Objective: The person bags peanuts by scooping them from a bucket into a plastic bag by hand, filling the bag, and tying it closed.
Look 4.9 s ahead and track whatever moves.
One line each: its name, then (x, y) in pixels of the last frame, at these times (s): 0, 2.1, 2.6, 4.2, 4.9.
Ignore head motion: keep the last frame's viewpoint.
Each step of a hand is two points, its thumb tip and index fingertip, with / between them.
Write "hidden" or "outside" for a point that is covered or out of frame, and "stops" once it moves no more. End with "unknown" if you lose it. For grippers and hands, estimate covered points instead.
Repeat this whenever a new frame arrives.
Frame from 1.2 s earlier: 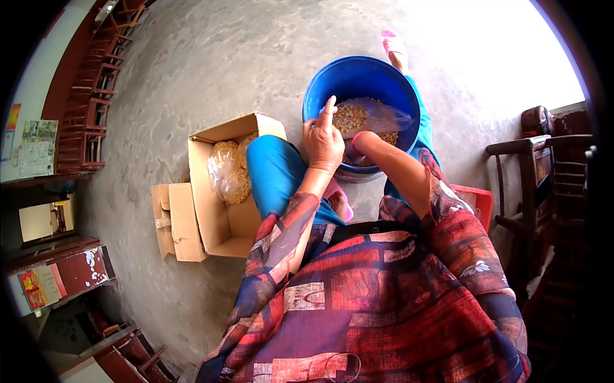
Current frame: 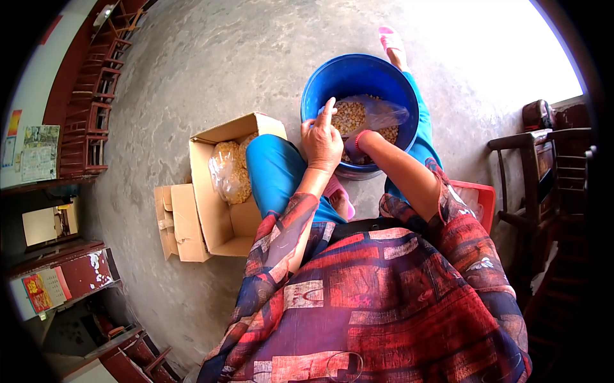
right hand: (351, 154)/(346, 148) (337, 143)/(336, 137) (332, 135)/(330, 123) (335, 136)/(325, 120) (333, 137)/(324, 121)

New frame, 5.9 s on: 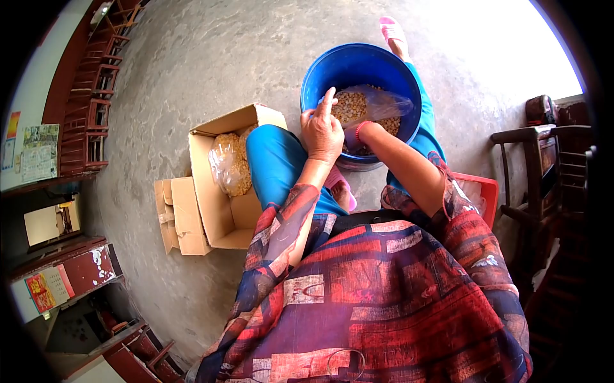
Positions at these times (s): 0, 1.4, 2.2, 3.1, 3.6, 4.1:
right hand: (341, 142)/(333, 130) (370, 144)/(369, 140) (368, 150)/(371, 150) (365, 151)/(363, 146) (364, 147)/(361, 143) (363, 145)/(360, 139)

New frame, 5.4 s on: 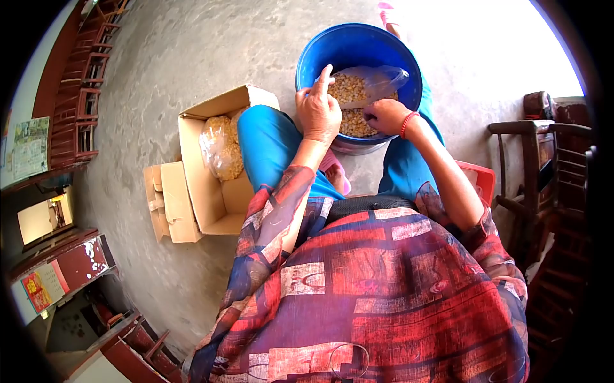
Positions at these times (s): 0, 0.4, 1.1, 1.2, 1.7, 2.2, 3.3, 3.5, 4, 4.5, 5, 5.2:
right hand: (371, 121)/(369, 119) (362, 128)/(362, 126) (357, 129)/(356, 117) (358, 128)/(355, 121) (353, 101)/(354, 106) (359, 97)/(354, 94) (362, 129)/(360, 126) (368, 128)/(369, 125) (365, 134)/(370, 132) (368, 135)/(366, 135) (372, 131)/(368, 130) (379, 126)/(373, 125)

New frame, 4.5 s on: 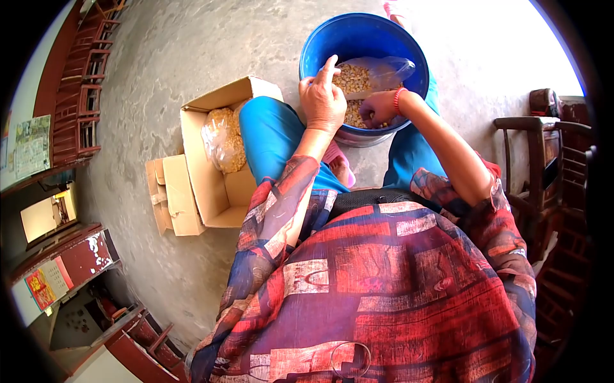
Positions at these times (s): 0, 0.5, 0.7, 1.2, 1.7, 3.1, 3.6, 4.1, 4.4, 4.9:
right hand: (373, 127)/(370, 127) (377, 123)/(373, 122) (384, 118)/(378, 116) (355, 76)/(348, 71) (359, 124)/(349, 121) (360, 111)/(358, 114) (361, 79)/(353, 77) (385, 95)/(382, 90) (384, 102)/(381, 100) unknown

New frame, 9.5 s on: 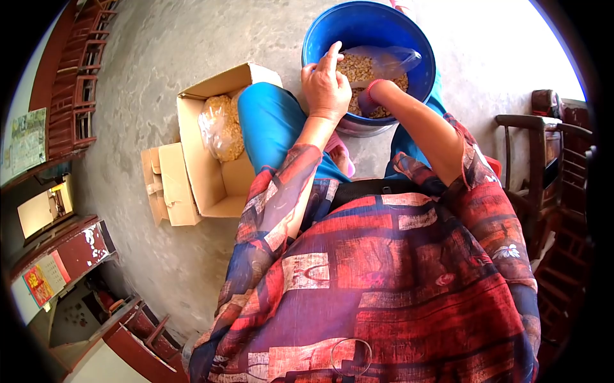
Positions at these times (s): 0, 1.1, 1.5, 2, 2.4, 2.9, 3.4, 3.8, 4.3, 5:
left hand: (338, 74)/(340, 44) (337, 74)/(341, 47) (338, 75)/(342, 48) (337, 74)/(347, 54) (338, 73)/(344, 51) (337, 72)/(344, 49) (338, 73)/(346, 53) stops
right hand: (367, 114)/(368, 112) (348, 74)/(341, 75) (352, 68)/(347, 59) (355, 74)/(355, 74) (360, 114)/(354, 109) (367, 115)/(365, 110) (347, 110)/(347, 100) (343, 63)/(342, 67) (350, 61)/(351, 61) (379, 116)/(378, 117)

